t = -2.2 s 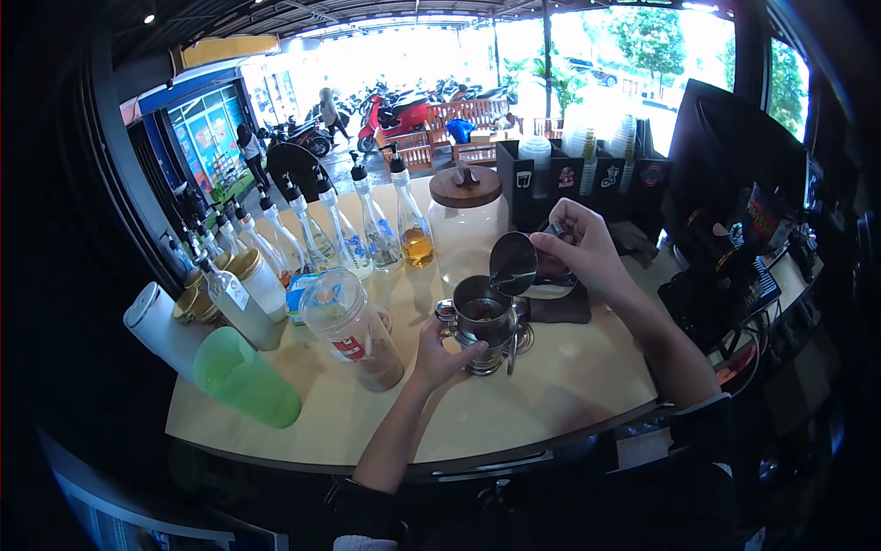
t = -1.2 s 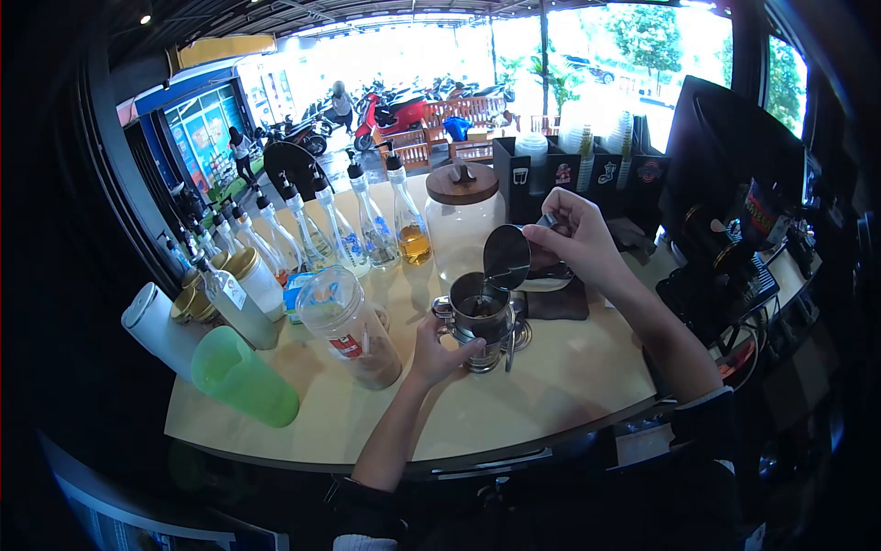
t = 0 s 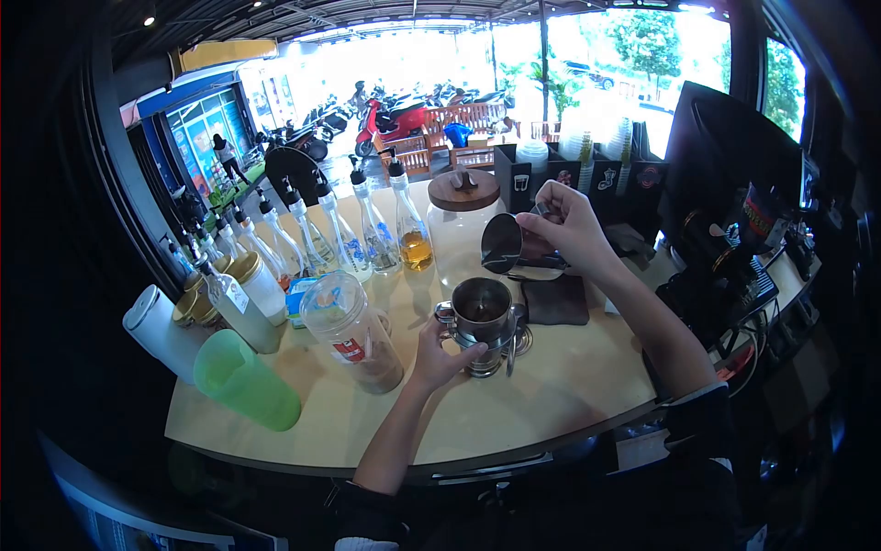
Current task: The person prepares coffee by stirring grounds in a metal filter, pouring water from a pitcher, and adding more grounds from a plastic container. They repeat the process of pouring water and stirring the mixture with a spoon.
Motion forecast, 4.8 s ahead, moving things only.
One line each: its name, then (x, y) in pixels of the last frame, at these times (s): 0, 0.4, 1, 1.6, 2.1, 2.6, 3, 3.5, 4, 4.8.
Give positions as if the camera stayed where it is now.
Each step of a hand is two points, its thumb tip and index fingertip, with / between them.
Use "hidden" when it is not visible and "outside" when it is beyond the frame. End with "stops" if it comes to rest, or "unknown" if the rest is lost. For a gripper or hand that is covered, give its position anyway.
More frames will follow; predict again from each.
stainless steel pitcher: (522, 245) (521, 251) (532, 260) (522, 249) (517, 244) (515, 247) (524, 255) (574, 297) (582, 322) (603, 324)
right hand: (514, 217)/(542, 212) (510, 222)/(537, 217) (525, 228)/(553, 224) (519, 220)/(548, 216) (515, 218)/(544, 214) (512, 220)/(537, 214) (517, 226)/(542, 220) (584, 268)/(597, 273) (594, 302)/(599, 308) (516, 372)/(504, 360)

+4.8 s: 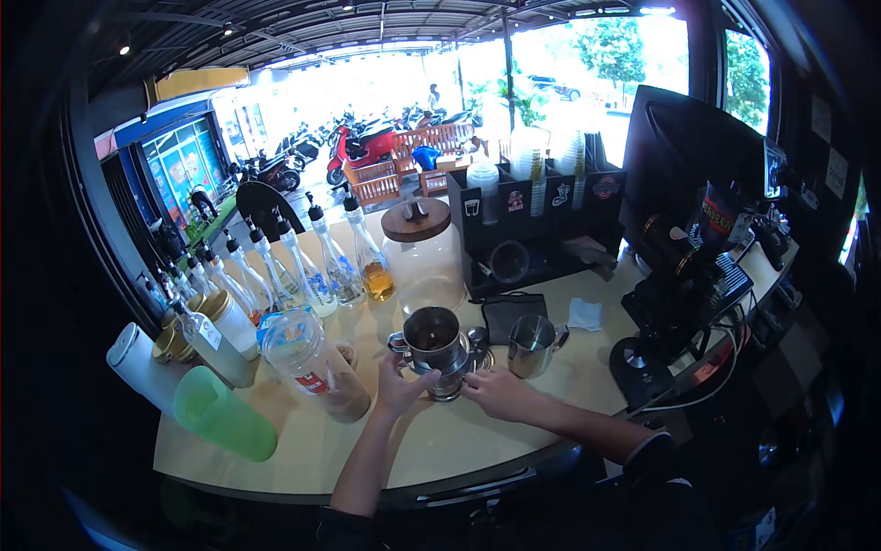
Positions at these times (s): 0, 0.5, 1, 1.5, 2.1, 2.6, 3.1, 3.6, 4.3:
metal spoon: (478, 351) (480, 350) (481, 344) (493, 330) (427, 310) (426, 322) (431, 328) stops
right hand: (479, 394)/(466, 383) (481, 393)/(472, 385) (496, 350)/(494, 343) (505, 312)/(506, 305) (468, 292)/(462, 285) (444, 310)/(436, 304) (446, 326)/(439, 320) (452, 330)/(445, 319) (461, 326)/(454, 320)

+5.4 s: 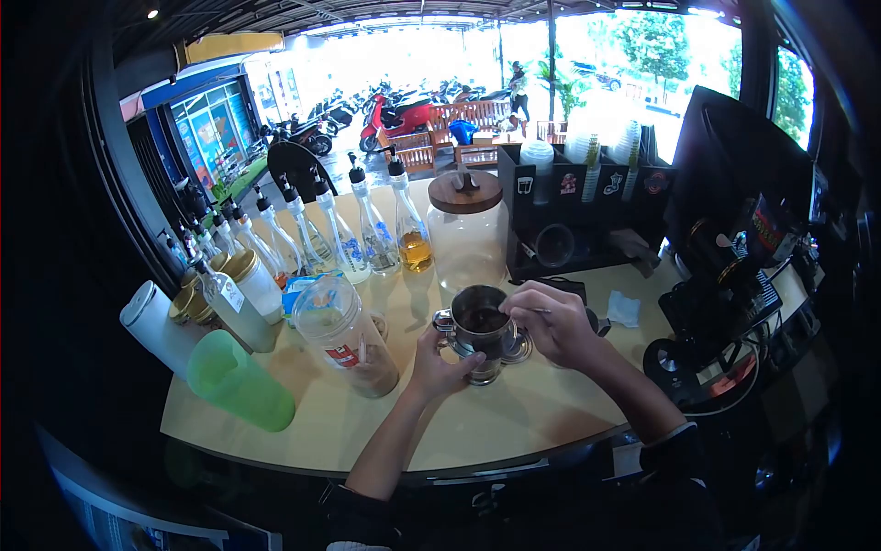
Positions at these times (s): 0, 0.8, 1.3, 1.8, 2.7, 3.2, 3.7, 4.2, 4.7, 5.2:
metal spoon: (507, 310) (506, 301) (508, 307) (508, 318) (523, 315) (521, 316) (509, 317) (510, 312) (515, 305) (531, 302)
left hand: (483, 354)/(466, 316) (483, 353)/(466, 316) (482, 353)/(465, 317) (480, 355)/(465, 321) (501, 346)/(455, 282) (505, 339)/(466, 286) (501, 344)/(476, 277) (493, 338)/(480, 269) (487, 341)/(488, 267) (485, 343)/(489, 272)
right hand: (509, 312)/(508, 308) (509, 305)/(509, 302) (510, 309)/(508, 304) (514, 320)/(509, 312) (531, 322)/(525, 312) (532, 320)/(526, 311) (532, 326)/(528, 316) (533, 331)/(527, 319) (537, 307)/(529, 306) (538, 289)/(520, 295)

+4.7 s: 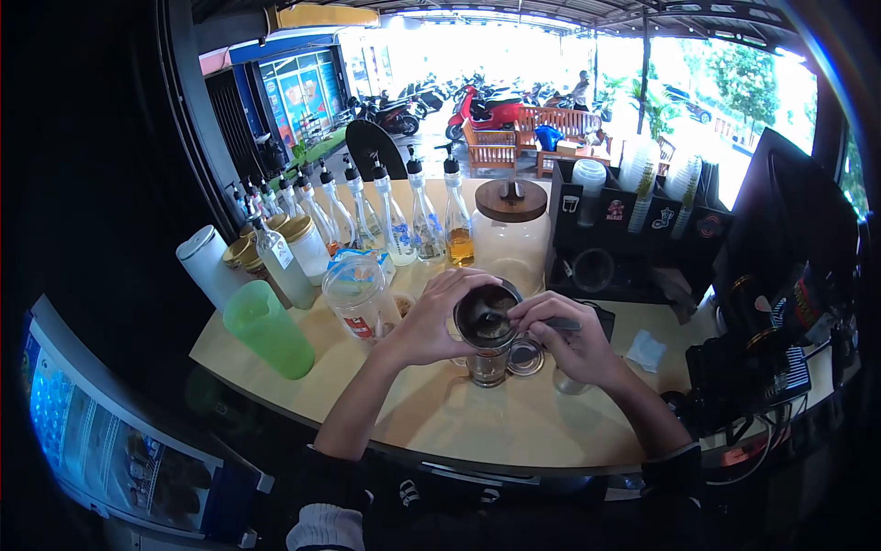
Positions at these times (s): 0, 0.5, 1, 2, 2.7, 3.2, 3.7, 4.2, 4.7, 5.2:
metal spoon: (509, 318) (526, 319) (532, 315) (537, 304) (531, 302) (526, 303) (525, 305) (524, 304) (527, 308) (534, 323)
right hand: (531, 325)/(523, 322) (536, 309)/(518, 310) (537, 308)/(520, 309) (539, 300)/(525, 302) (537, 297)/(523, 298) (532, 296)/(522, 299) (527, 299)/(519, 301) (528, 295)/(518, 298) (528, 302)/(519, 301) (529, 320)/(517, 316)

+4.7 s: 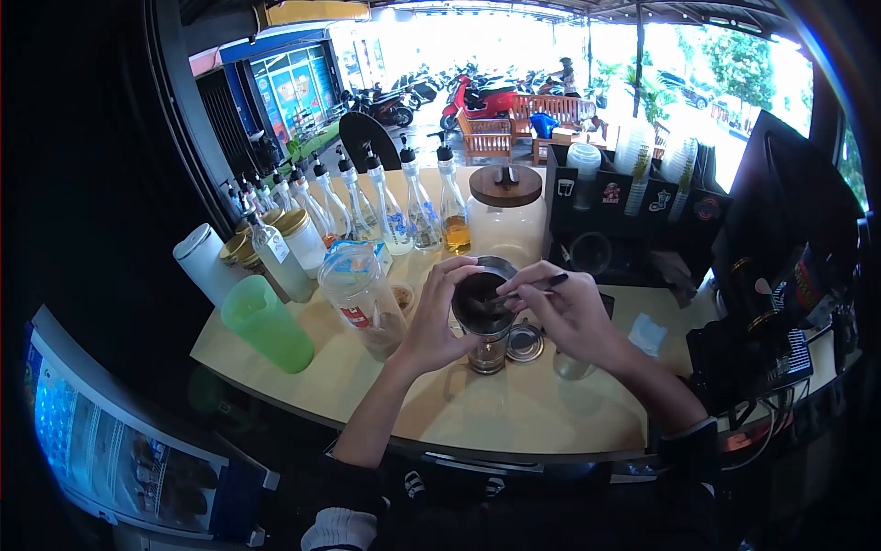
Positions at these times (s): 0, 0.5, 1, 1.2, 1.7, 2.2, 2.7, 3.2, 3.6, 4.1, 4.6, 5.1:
stainless steel pitcher: (573, 364) (573, 364) (573, 364) (573, 364) (573, 364) (573, 364) (573, 364) (573, 364) (573, 364) (573, 364) (573, 364) (589, 333)
metal spoon: (523, 291) (531, 306) (528, 298) (526, 289) (529, 280) (528, 277) (532, 273) (515, 281) (508, 287) (495, 283) (460, 272) (446, 277)
left hand: (484, 330)/(479, 266) (480, 329)/(476, 266) (493, 331)/(473, 264) (491, 328)/(473, 262) (483, 329)/(475, 264) (479, 329)/(488, 265) (485, 323)/(478, 257) (488, 328)/(479, 268) (490, 332)/(471, 257) (487, 292)/(484, 280) (465, 274)/(457, 275) (448, 274)/(443, 265)
right hand: (524, 285)/(515, 285) (525, 303)/(513, 300) (526, 293)/(513, 288) (524, 282)/(514, 279) (530, 276)/(522, 274) (528, 273)/(518, 269) (543, 256)/(535, 253) (529, 268)/(524, 263) (507, 282)/(503, 278) (514, 303)/(507, 276) (615, 337)/(614, 336) (618, 311)/(614, 322)

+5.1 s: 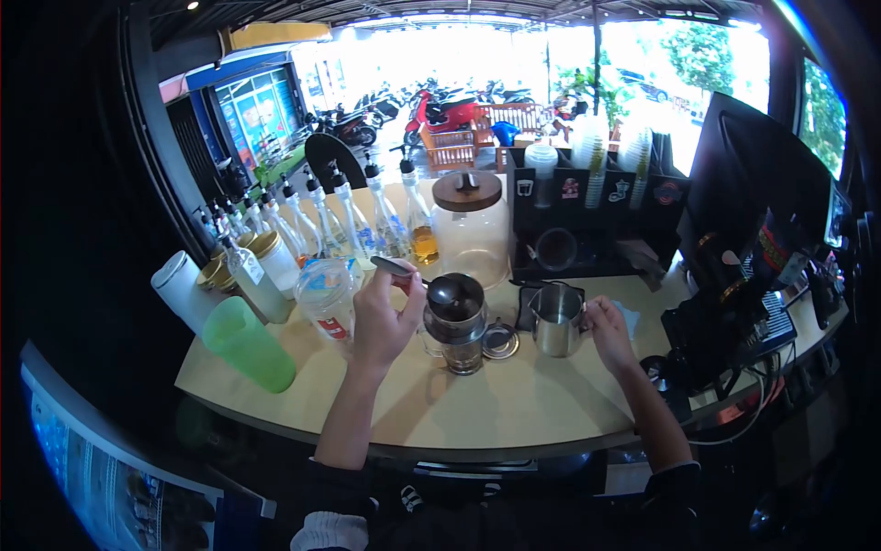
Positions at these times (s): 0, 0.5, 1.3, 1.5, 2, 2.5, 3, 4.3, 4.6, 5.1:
stainless steel pitcher: (557, 318) (503, 260) (477, 249) (476, 248) (475, 244) (476, 242) (494, 243) (482, 258) (510, 261) (558, 332)
right hand: (587, 298)/(584, 310) (528, 225)/(537, 234) (486, 225)/(503, 226) (485, 227)/(501, 227) (483, 222)/(498, 222) (483, 222)/(496, 219) (502, 222)/(516, 221) (486, 234)/(501, 232) (520, 236)/(537, 238) (580, 305)/(590, 311)

